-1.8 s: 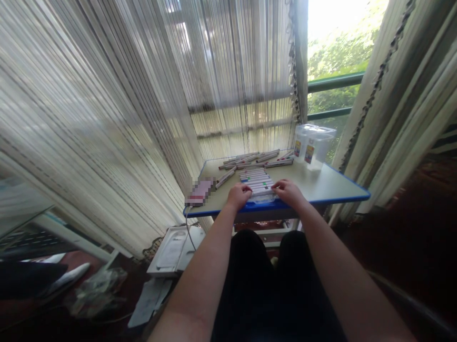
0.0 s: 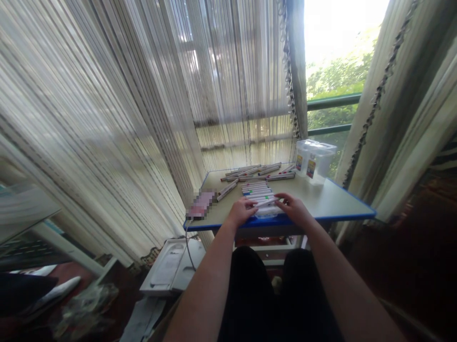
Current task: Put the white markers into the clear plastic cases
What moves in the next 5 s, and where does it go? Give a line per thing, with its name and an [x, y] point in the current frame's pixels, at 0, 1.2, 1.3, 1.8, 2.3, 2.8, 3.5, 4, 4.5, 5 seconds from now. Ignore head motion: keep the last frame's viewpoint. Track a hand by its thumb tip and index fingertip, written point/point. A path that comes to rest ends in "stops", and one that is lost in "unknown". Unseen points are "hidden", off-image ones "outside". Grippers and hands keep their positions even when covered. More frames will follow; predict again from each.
left hand: [258, 209]/[259, 205] [255, 202]/[252, 196] [253, 201]/[250, 194] [254, 204]/[253, 203] [256, 207]/[256, 204] [254, 206]/[255, 207] [250, 204]/[252, 202] [250, 203]/[251, 204] [246, 187]/[244, 191] [244, 168]/[245, 166]
right hand: [276, 202]/[273, 197] [273, 203]/[269, 204] [274, 202]/[270, 205] [275, 198]/[273, 204] [273, 201]/[272, 202] [275, 202]/[272, 203] [276, 203]/[274, 204] [274, 203]/[273, 200] [275, 191]/[274, 192] [273, 168]/[269, 169]

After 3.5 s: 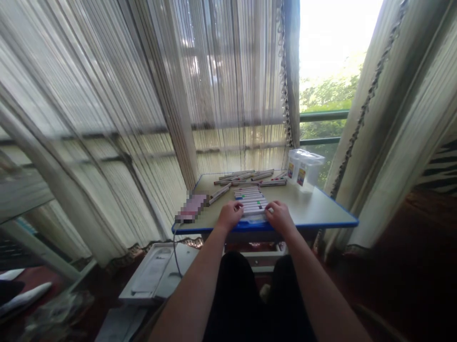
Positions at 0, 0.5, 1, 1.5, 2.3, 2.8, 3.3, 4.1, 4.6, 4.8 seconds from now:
left hand: [241, 209]/[243, 208] [241, 208]/[242, 209] [238, 192]/[236, 195] [238, 173]/[239, 172] [243, 173]/[240, 174] [242, 173]/[240, 175] [257, 180]/[252, 180] [255, 178]/[253, 181] [255, 183]/[255, 183] [256, 182]/[256, 181]
right hand: [267, 209]/[265, 210] [265, 210]/[264, 206] [267, 197]/[265, 198] [266, 174]/[262, 175] [271, 177]/[272, 177] stops

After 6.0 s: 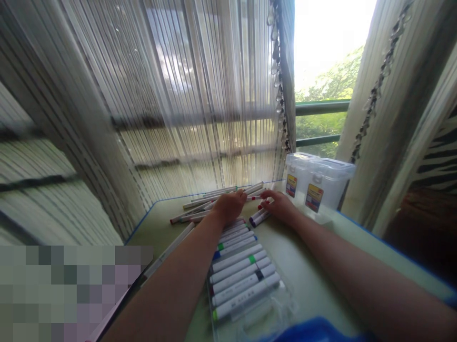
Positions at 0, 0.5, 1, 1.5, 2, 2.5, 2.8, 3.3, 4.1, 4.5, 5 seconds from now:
left hand: [240, 200]/[243, 198] [244, 204]/[245, 195] [240, 205]/[237, 203] [240, 204]/[236, 203] [246, 205]/[241, 198] [249, 205]/[245, 193] [247, 198]/[241, 196] [254, 204]/[250, 202] stops
right hand: [263, 203]/[260, 197] [264, 197]/[259, 193] [263, 200]/[260, 198] [263, 201]/[260, 200] [266, 192]/[262, 192] [254, 202]/[246, 200] [258, 201]/[250, 190] [254, 205]/[250, 197] [251, 212]/[249, 209] [251, 211]/[250, 209] [250, 213]/[246, 205]

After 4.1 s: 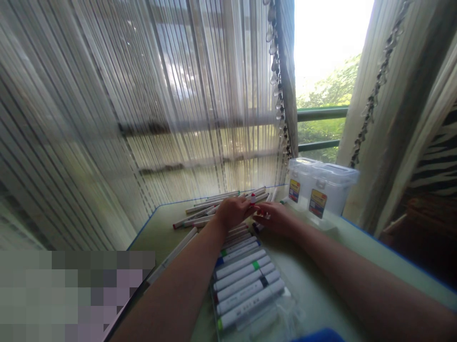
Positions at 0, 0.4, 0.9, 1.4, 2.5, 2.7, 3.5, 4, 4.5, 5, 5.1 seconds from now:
white marker with pink-red end: [252, 201] [252, 201] [253, 201] [251, 206] [253, 206] [253, 208] [259, 201] [263, 201] [263, 204] [259, 204] [258, 204]

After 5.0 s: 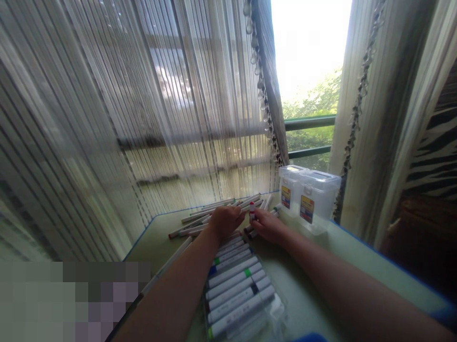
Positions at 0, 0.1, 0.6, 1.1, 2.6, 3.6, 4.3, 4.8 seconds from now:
white marker with pink-red end: [252, 212] [251, 211] [249, 217] [249, 219] [243, 214] [243, 214] [245, 212] [245, 210]

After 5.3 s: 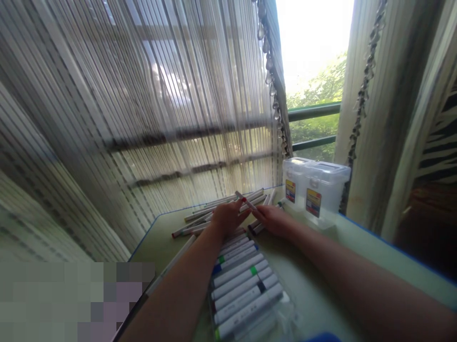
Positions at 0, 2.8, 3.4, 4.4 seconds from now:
white marker with pink-red end: [249, 204] hidden [268, 286] [269, 319]
left hand: [249, 210]/[243, 203] [246, 266]/[242, 286] [247, 313]/[234, 281] outside/[241, 340]

